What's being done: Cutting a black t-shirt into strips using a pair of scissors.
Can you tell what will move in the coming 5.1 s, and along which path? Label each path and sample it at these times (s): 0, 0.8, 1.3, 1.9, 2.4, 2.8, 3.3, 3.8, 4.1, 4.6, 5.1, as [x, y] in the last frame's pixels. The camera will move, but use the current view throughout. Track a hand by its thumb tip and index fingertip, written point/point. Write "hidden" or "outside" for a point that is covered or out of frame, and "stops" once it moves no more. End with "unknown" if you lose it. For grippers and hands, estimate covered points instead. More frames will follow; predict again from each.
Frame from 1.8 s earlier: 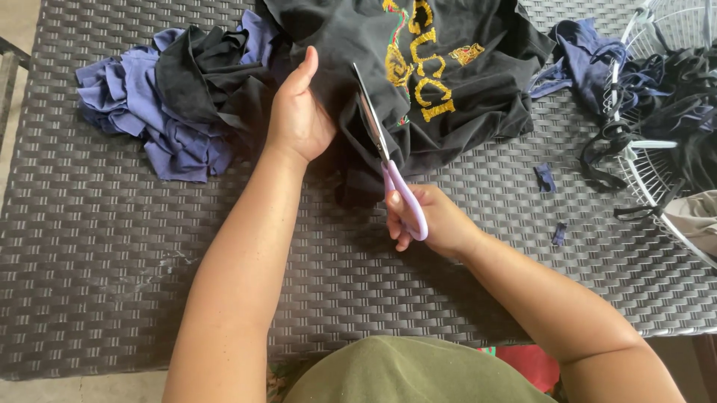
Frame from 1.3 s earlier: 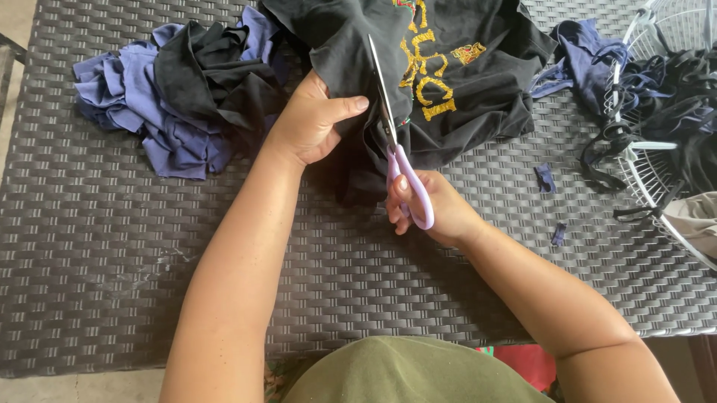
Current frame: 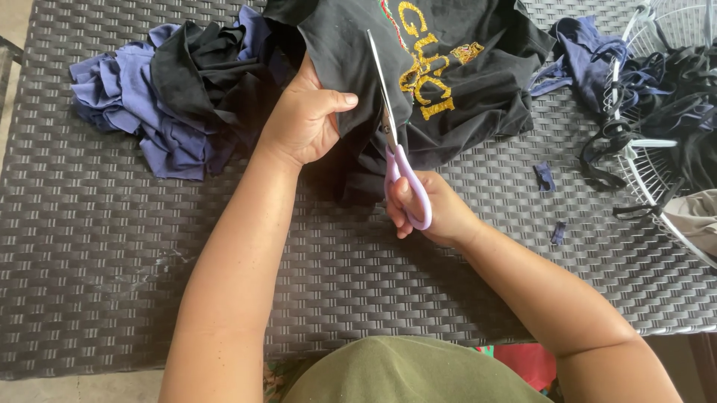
scissors with lilac handles: [393, 141] [389, 156] [385, 155] [390, 137] [387, 143] [392, 127] [396, 120] [394, 147] [396, 157] [404, 142] [393, 141]
black t-shirt with gold logo: [409, 81] [409, 75] [409, 78] [410, 74] [409, 75] [409, 75] [412, 74] [408, 75] [419, 75] [430, 74] [418, 76]
left hand: [349, 102]/[355, 27] [268, 10]/[335, 11] [311, 38]/[346, 30] [324, 35]/[365, 29] [319, 37]/[366, 26] [329, 40]/[376, 31] [362, 82]/[382, 59] [313, 9]/[358, 8] [345, 58]/[363, 5] [341, 51]/[349, 28] outside/[320, 23]
right hand: [402, 180]/[397, 204] [398, 196]/[398, 216] [389, 198]/[391, 215] [401, 173]/[391, 198] [391, 180]/[393, 204] [398, 166]/[389, 191] [403, 159]/[396, 185] [399, 186]/[398, 205] [391, 199]/[392, 212] [406, 187]/[395, 200] [400, 183]/[396, 202]

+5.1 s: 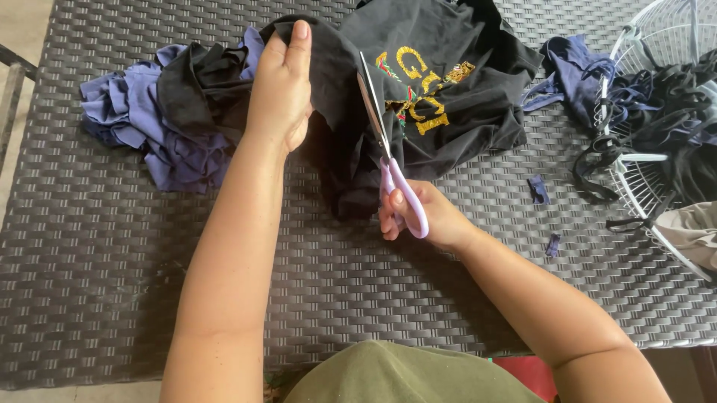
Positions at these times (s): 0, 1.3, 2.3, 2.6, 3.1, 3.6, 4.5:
scissors with lilac handles: [387, 153] [399, 134] [386, 164] [388, 160] [393, 154] [396, 150] [391, 163]
left hand: [300, 24]/[315, 45] [373, 112]/[364, 29] [287, 29]/[335, 11] [306, 39]/[346, 36] [333, 95]/[357, 41] [333, 100]/[357, 45] [282, 16]/[336, 8]
right hand: [393, 193]/[391, 211] [406, 172]/[399, 198] [401, 197]/[398, 220] [400, 195]/[395, 221] [406, 191]/[397, 215] [412, 193]/[395, 207] [395, 202]/[398, 218]

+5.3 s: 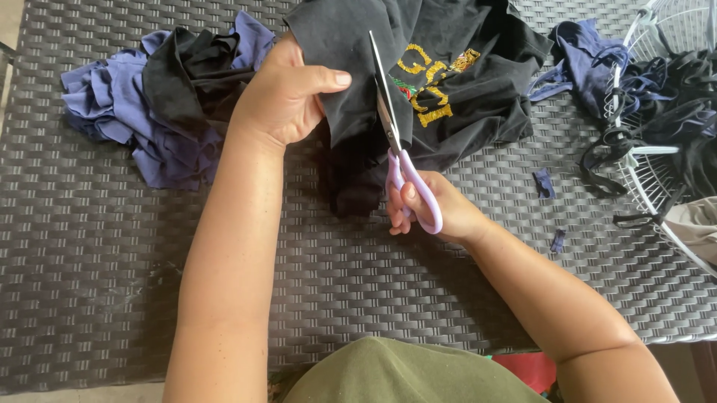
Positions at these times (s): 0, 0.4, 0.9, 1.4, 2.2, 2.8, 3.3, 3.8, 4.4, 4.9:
scissors with lilac handles: [395, 144] [395, 145] [403, 129] [400, 141] [401, 135] [408, 122] [410, 123] [423, 137] [385, 154] outside
black t-shirt with gold logo: [414, 83] [414, 80] [421, 83] [421, 82] [422, 83] [426, 83] [428, 84] [435, 53] [397, 32] [368, 43]
left hand: [337, 79]/[357, 15] [337, 92]/[357, 23] [357, 107]/[377, 36] [368, 66]/[369, 24] [369, 87]/[369, 25] [388, 107]/[393, 55] [387, 115]/[397, 62] [372, 28]/[377, 16] [314, 19]/outside [220, 56]/[288, 25]
right hand: [405, 186]/[399, 207] [397, 188]/[397, 205] [405, 172]/[406, 196] [402, 184]/[403, 205] [424, 177]/[409, 203] [422, 169]/[411, 194] [419, 165]/[411, 190] [415, 187]/[408, 191] [389, 198]/[392, 208] [374, 8]/[393, 30]

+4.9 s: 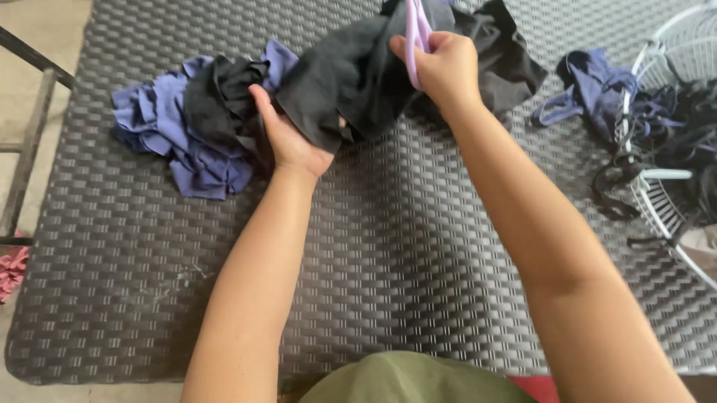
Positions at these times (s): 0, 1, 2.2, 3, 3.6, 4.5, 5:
scissors with lilac handles: [413, 16] [496, 104] [504, 35] [431, 210] [424, 191] [423, 180] [419, 192]
black t-shirt with gold logo: [387, 73] [424, 91] [421, 94] [425, 87] [426, 89] stops
left hand: [252, 86]/[314, 58] [389, 126]/[411, 134] [373, 110]/[396, 121] [338, 72]/[383, 74] [352, 79]/[396, 86] [368, 97]/[411, 113] [362, 90]/[388, 94]
right hand: [392, 41]/[410, 60] [472, 152]/[476, 146] [472, 73]/[490, 73] [449, 241]/[428, 262] [430, 225]/[416, 243] [428, 217]/[423, 241] [421, 228]/[424, 250]

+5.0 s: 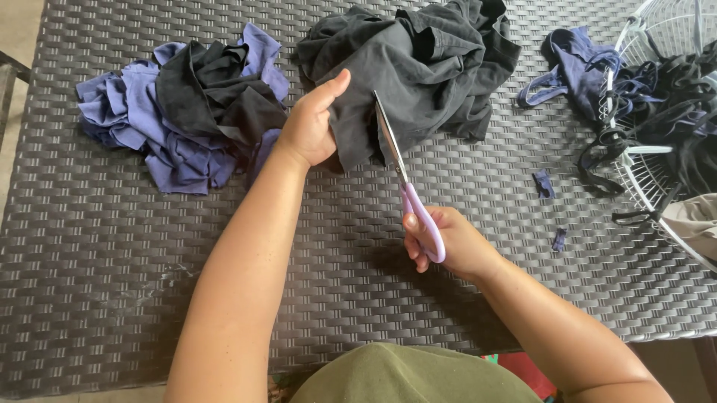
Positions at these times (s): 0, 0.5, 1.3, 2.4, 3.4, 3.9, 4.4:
scissors with lilac handles: [403, 179] [410, 168] [407, 176] [407, 177] [406, 172] [414, 162] [402, 187]
left hand: [342, 74]/[370, 78] [374, 144]/[396, 90] [364, 119]/[375, 83] [359, 126]/[374, 76] [370, 112]/[376, 70] [391, 129]/[395, 79] [315, 54]/[355, 57]
right hand: [407, 215]/[409, 237] [415, 205]/[407, 229] [412, 216]/[411, 236] [408, 215]/[409, 233] [409, 211]/[409, 230] [417, 200]/[412, 221] [408, 226]/[416, 243]

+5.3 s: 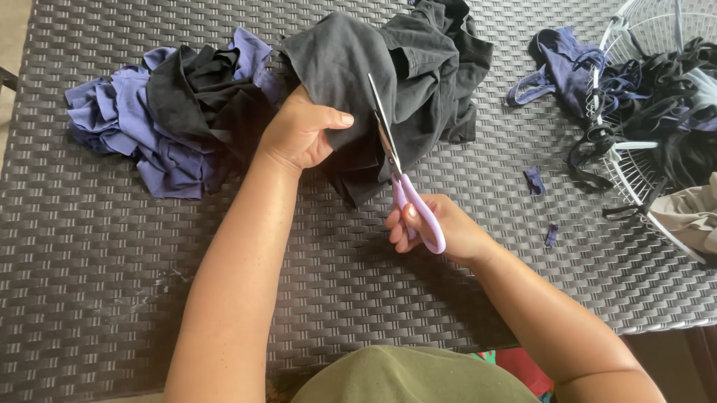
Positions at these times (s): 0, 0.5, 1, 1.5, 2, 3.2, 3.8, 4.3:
scissors with lilac handles: [397, 169] [394, 165] [392, 149] [384, 169] [386, 173] [382, 176] [410, 142] [414, 143]
black t-shirt with gold logo: [390, 95] [391, 90] [385, 84] [386, 90] [382, 92] [384, 90] [391, 98] [398, 47]
left hand: [343, 117]/[361, 74] [351, 125]/[367, 98] [347, 128]/[376, 101] [294, 56]/[329, 52] [310, 72]/[330, 81] [251, 40]/[277, 60] [359, 29]/[361, 44] outside
right hand: [405, 208]/[392, 222] [396, 203]/[396, 221] [402, 192]/[400, 212] [389, 207]/[399, 224] [388, 209]/[394, 226] [387, 215]/[395, 225] [402, 194]/[404, 199] [405, 183]/[407, 196]

